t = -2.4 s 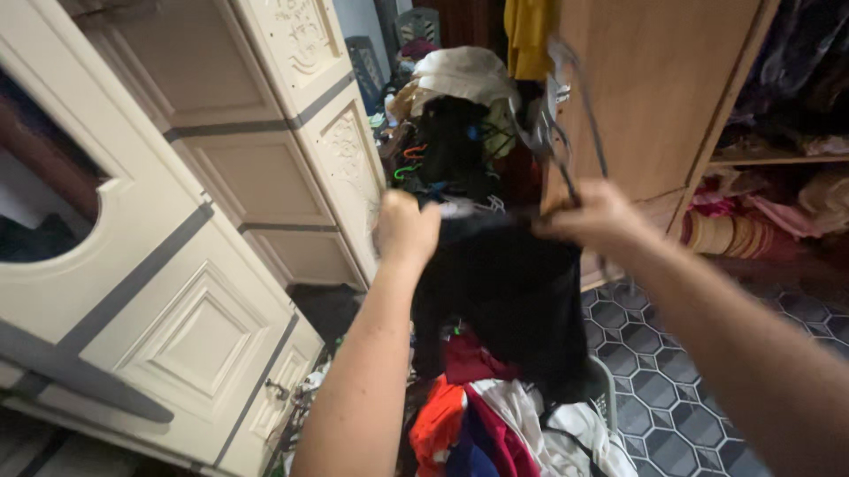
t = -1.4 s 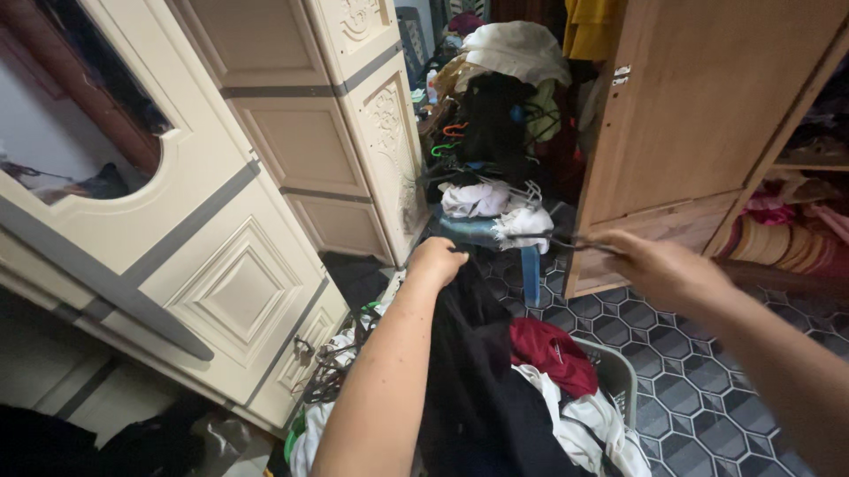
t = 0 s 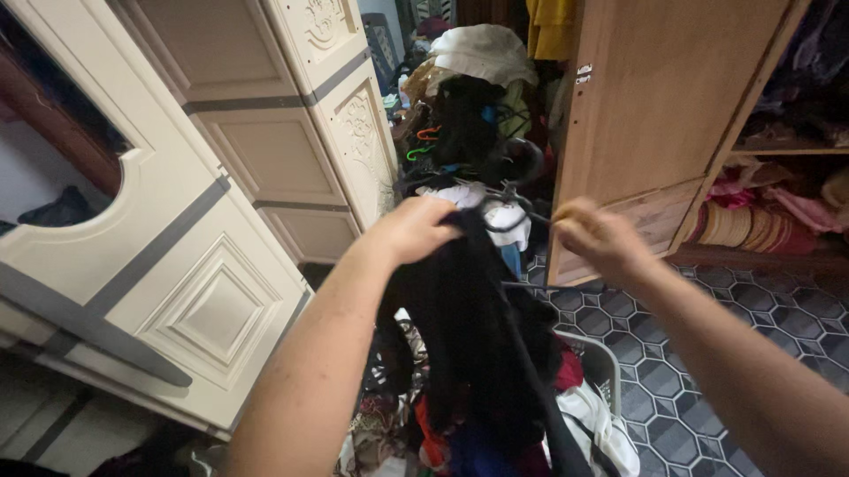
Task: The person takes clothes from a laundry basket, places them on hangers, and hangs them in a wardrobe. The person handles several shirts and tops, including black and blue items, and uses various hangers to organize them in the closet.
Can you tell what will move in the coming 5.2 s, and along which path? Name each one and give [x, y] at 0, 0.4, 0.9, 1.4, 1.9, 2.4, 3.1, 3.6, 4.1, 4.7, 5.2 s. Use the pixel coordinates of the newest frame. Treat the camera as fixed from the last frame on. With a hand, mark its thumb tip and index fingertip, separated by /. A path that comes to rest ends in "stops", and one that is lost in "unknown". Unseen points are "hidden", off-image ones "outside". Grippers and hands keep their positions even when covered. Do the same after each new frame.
black long-sleeved top: [471, 338] [445, 328] [461, 332] [476, 326] [494, 319] [499, 328] [493, 310] [496, 289] [469, 290] [437, 295] [474, 289]
black plastic hanger: [507, 219] [507, 222] [463, 206] [464, 214] [477, 209] [489, 241] [490, 200] [465, 162] [420, 145] [427, 119] [477, 97]
left hand: [460, 236]/[461, 224] [457, 230]/[470, 212] [415, 221]/[428, 196] [421, 231]/[431, 212] [435, 219]/[447, 197] [449, 248]/[466, 227] [370, 281]/[370, 267] [471, 166]/[471, 152] [420, 136]/[424, 131] [415, 119]/[421, 101] [321, 244]/[331, 237]
right hand: [567, 229]/[571, 233] [511, 290]/[507, 268] [554, 275]/[544, 271] [597, 244]/[592, 245] [638, 245]/[618, 242] [638, 245]/[626, 249] [579, 212]/[574, 197] [561, 171]/[554, 162] [584, 173]/[575, 164] [549, 157]/[528, 131] [524, 95]/[527, 93]

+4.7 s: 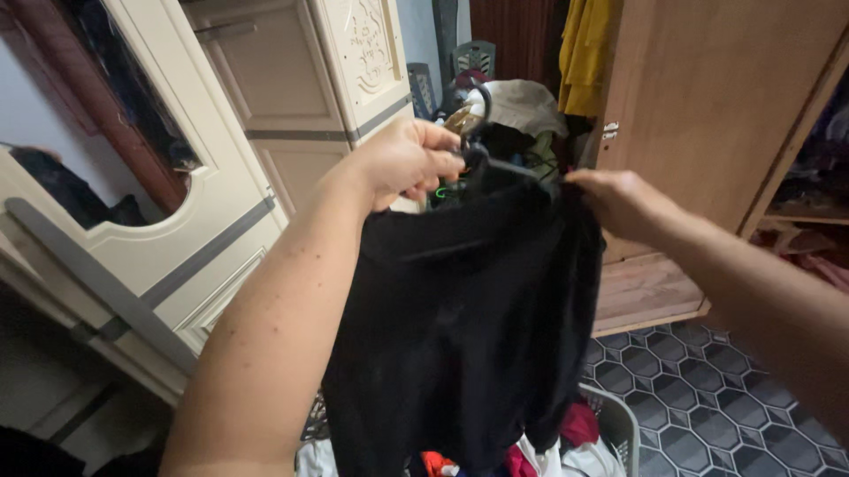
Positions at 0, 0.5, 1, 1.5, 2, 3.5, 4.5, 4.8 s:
black long-sleeved top: [464, 325] [500, 320] [507, 309] [471, 339] [354, 437] [141, 366] outside outside
black plastic hanger: [467, 166] [509, 151] [494, 155] [422, 193] [298, 277] outside outside outside
left hand: [457, 165]/[462, 151] [364, 268]/[372, 263] [349, 225]/[350, 174] [401, 196]/[411, 190] [298, 257]/[314, 252] outside [4, 439]/outside outside
right hand: [573, 205]/[555, 181] [552, 150]/[555, 148] [546, 153]/[551, 155] [567, 216]/[565, 202] [318, 271]/[314, 236] outside outside outside

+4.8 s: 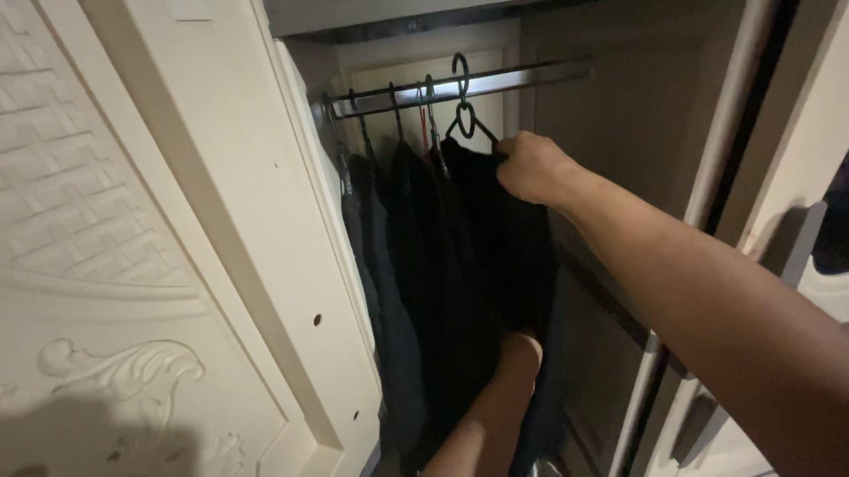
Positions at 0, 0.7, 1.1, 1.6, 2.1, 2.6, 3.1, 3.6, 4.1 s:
black long-sleeved top: [507, 265] [515, 290] [505, 313] [504, 328] [518, 380] [518, 380] [518, 380] [518, 380] hidden
black plastic hanger: [467, 130] [463, 144] [456, 154] [452, 156] [452, 156] [452, 156] hidden hidden hidden
left hand: [537, 356]/[522, 338] [564, 340]/[512, 310] [540, 374]/[521, 353] outside outside outside outside outside outside
right hand: [511, 169]/[502, 150] [486, 200]/[485, 179] [500, 225]/[492, 186] [564, 470]/[555, 449] outside/[559, 440] outside outside outside outside

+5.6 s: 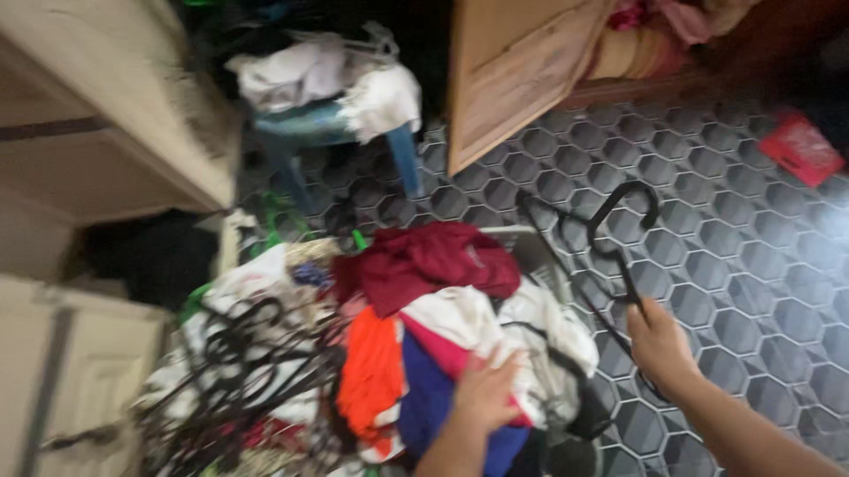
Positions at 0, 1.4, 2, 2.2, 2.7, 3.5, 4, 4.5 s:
black plastic hanger: [604, 272] [606, 257] [606, 297] [606, 312] [598, 320] [635, 299] [610, 304] [585, 285]
maroon garment: [431, 262] [432, 266] [488, 338] [483, 350] [620, 413] [492, 300] [466, 240] [478, 279]
orange garment with white trim: [371, 378] [371, 378] [371, 378] [379, 355] [493, 355] [419, 297] stops
royal blue top: [431, 404] [431, 404] [431, 404] [429, 334] [512, 420] [414, 355] [422, 310] [396, 305]
bright pink garment: [444, 351] [444, 351] [444, 351] [444, 351] [450, 356] [457, 362] [399, 275] [433, 319]
white garment: [464, 325] [514, 340] hidden hidden hidden hidden [577, 241] [577, 241]
left hand: [513, 410]/[518, 360] [481, 328]/[479, 299] [449, 330]/[429, 315] [449, 350]/[421, 325] [550, 407]/[545, 408] [493, 424]/[493, 415] [443, 290]/[430, 272] [483, 369]/[490, 360]
right hand: [631, 308]/[628, 308] [635, 300]/[633, 296] [614, 398]/[613, 388] [649, 334]/[652, 329] [648, 359]/[652, 357] [665, 344]/[661, 348] [647, 336]/[645, 331] [633, 327]/[632, 318]

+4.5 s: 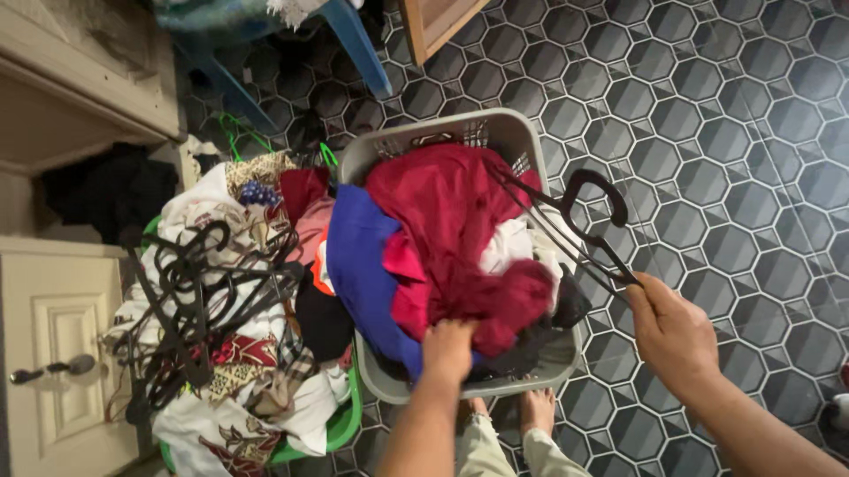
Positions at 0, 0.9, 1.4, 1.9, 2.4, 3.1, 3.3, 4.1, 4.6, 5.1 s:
black plastic hanger: [573, 238] [497, 244] [520, 247] [514, 245] [535, 287] hidden hidden hidden hidden hidden
maroon garment: [458, 232] [614, 352] stops
royal blue top: [365, 272] [502, 309] [521, 311] [533, 307] [520, 314] stops
black T-shirt with white print: hidden [393, 412] [393, 412] [393, 412] [453, 439] outside outside hidden hidden hidden
left hand: [468, 333]/[478, 321] [535, 353]/[510, 323] [474, 356]/[455, 342] [507, 394]/[438, 373] [444, 424]/[442, 419] outside outside outside unknown
right hand: [633, 292]/[634, 278] [524, 326]/[535, 268] [524, 327]/[555, 270] [529, 332]/[559, 270] [576, 359]/[576, 323] outside/[436, 451] outside/[454, 452] unknown

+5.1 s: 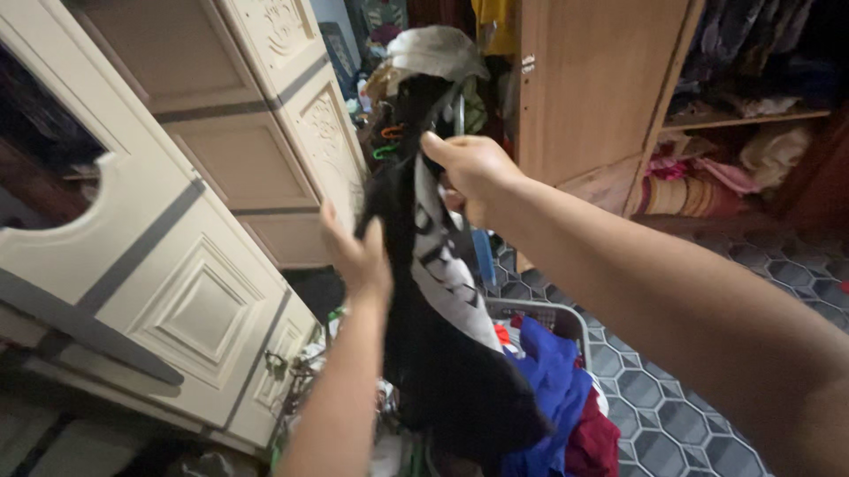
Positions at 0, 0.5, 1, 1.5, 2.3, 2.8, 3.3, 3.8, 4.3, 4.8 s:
black plastic hanger: [458, 126] [475, 182] [548, 308] [534, 357] [544, 379] [597, 363] [649, 389] [665, 399] [489, 354] [495, 185]
royal blue top: [550, 391] [550, 391] [550, 391] [550, 391] [550, 391] [550, 391] [517, 393] [562, 394] [523, 380] [481, 310]
black T-shirt with white print: [444, 311] [450, 311] [415, 378] [415, 396] [422, 393] [432, 392] [439, 406] stops
left hand: [376, 217]/[317, 196] [418, 297]/[412, 291] [416, 413]/[405, 403] [451, 470]/[456, 463] [463, 439]/[452, 441] [495, 431]/[484, 436] [527, 455]/[521, 455] [615, 447]/[613, 439] [497, 379]/[505, 385] [403, 238]/[403, 238]
right hand: [422, 129]/[425, 156] [475, 203]/[476, 217] [568, 334]/[570, 326] [543, 386]/[544, 374] [561, 413]/[560, 408] [593, 398]/[601, 381] [629, 438]/[631, 440] [646, 431]/[645, 436] [499, 445]/[499, 414] [512, 257]/[519, 261]

